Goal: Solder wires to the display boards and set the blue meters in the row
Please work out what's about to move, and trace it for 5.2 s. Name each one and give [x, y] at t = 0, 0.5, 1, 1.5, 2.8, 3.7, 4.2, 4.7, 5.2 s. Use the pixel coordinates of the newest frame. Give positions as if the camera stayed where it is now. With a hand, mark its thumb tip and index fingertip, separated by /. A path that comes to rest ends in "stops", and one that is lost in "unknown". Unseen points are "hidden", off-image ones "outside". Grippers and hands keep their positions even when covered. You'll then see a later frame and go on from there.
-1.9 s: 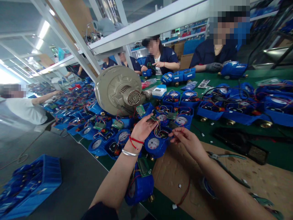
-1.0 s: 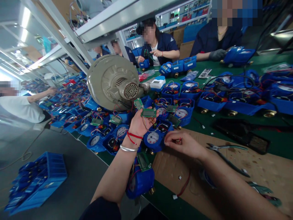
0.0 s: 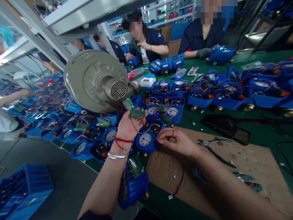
green display circuit board with wires: [137, 114] [139, 114] [147, 116] [147, 117] [159, 124] [157, 124] [157, 126] [159, 124] [161, 123]
left hand: [131, 110]/[140, 108] [134, 109]/[143, 107] [141, 110]/[153, 110] [141, 111]/[154, 112] [166, 136]/[160, 108] [164, 132]/[164, 115] [151, 115]/[157, 113] [153, 117]/[158, 112] [154, 130]/[162, 112]
right hand: [159, 142]/[159, 144] [161, 137]/[161, 140] [164, 132]/[159, 132] [163, 132]/[159, 132] unknown

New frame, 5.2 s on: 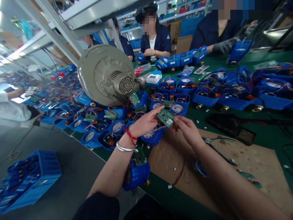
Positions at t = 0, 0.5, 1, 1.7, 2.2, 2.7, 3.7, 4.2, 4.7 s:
green display circuit board with wires: [166, 117] [166, 117] [161, 124] [160, 131] [168, 118] [154, 106] [148, 107] stops
left hand: [158, 123]/[167, 106] [150, 105]/[153, 109] [153, 109]/[154, 99] [155, 109]/[160, 108] [169, 126]/[170, 109] [152, 106]/[156, 101] [143, 104]/[153, 104] stops
right hand: [174, 118]/[172, 124] [173, 120]/[172, 124] [166, 133]/[168, 133] [161, 140]/[169, 145] [173, 119]/[177, 131] [177, 116]/[169, 121] [173, 119]/[169, 125] [173, 119]/[169, 125] [173, 119]/[173, 113]

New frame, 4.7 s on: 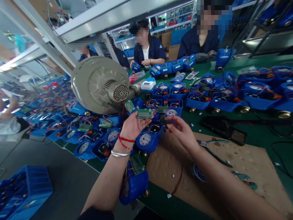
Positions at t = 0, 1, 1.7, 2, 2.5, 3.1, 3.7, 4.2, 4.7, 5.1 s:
green display circuit board with wires: [144, 114] [142, 112] [142, 116] [141, 115] [138, 112] [138, 113] [138, 114] [143, 115] [146, 115] [146, 114]
left hand: [139, 112]/[149, 112] [137, 111]/[143, 108] [139, 116]/[141, 112] [138, 116]/[141, 109] [137, 114]/[137, 106] [137, 114]/[137, 106] [137, 113]/[136, 108] [141, 113]/[140, 111] [145, 114]/[143, 113] [147, 115]/[146, 112]
right hand: [167, 125]/[167, 119] [170, 123]/[166, 123] [165, 128]/[160, 127] [167, 126]/[163, 118] [168, 126]/[165, 115] [169, 126]/[166, 115] [182, 122]/[181, 114] [193, 146]/[189, 135] [206, 183]/[200, 167] [183, 126]/[175, 122]

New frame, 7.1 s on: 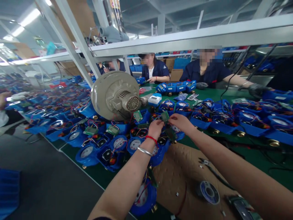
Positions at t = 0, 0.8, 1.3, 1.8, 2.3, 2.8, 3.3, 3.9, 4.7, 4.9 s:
green display circuit board with wires: [165, 117] [163, 116] [163, 116] [163, 116] [163, 116] [163, 116] [163, 116] [163, 116] [160, 114] [159, 114]
left hand: [164, 123]/[166, 124] [162, 122]/[162, 123] [162, 123]/[161, 123] [162, 123]/[161, 123] [162, 123]/[162, 123] [162, 123]/[162, 123] [162, 123]/[162, 123] [162, 123]/[161, 123] [159, 120]/[160, 121] [159, 119]/[160, 121]
right hand: [170, 121]/[169, 122] [167, 119]/[165, 119] [167, 120]/[165, 119] [167, 119]/[164, 119] [166, 119]/[165, 119] [166, 119]/[165, 119] [166, 119]/[165, 120] [167, 120]/[165, 118] [186, 113]/[183, 113] [185, 118]/[184, 120]

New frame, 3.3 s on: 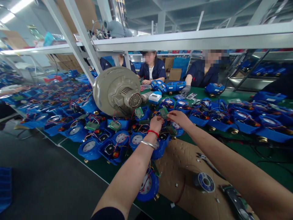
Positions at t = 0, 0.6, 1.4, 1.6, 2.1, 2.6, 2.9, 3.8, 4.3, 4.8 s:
green display circuit board with wires: [171, 131] [171, 131] [171, 131] [171, 131] [171, 131] [171, 131] [171, 131] [172, 131] [168, 140] [168, 144]
green display circuit board with wires: [164, 112] [164, 113] [161, 110] [160, 110] [160, 114] [168, 119] stops
green display circuit board with wires: hidden hidden hidden hidden hidden hidden hidden [176, 136] [176, 129] [189, 127]
left hand: [163, 119]/[163, 119] [164, 119]/[163, 119] [161, 117]/[162, 118] [161, 116]/[162, 117] [161, 117]/[161, 114] [163, 120]/[166, 117] [164, 123]/[168, 121] [170, 127]/[170, 128] [175, 131]/[167, 135] [176, 134]/[166, 137]
right hand: [167, 115]/[167, 116] [168, 116]/[167, 115] [187, 110]/[184, 110] [186, 115]/[184, 117] [180, 126]/[180, 128] [181, 135]/[180, 141] [174, 155]/[171, 161] [176, 137]/[173, 137] [181, 131]/[179, 133] [196, 125]/[192, 127]

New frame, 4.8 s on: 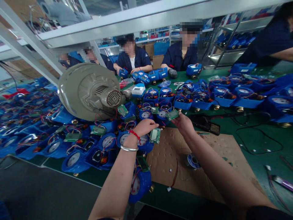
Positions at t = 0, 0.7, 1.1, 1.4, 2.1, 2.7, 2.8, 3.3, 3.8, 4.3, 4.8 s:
right hand: [179, 111]/[176, 113] [169, 114]/[171, 113] [171, 114]/[172, 115] [172, 114]/[172, 114] [171, 114]/[171, 113] [170, 117]/[172, 114] stops

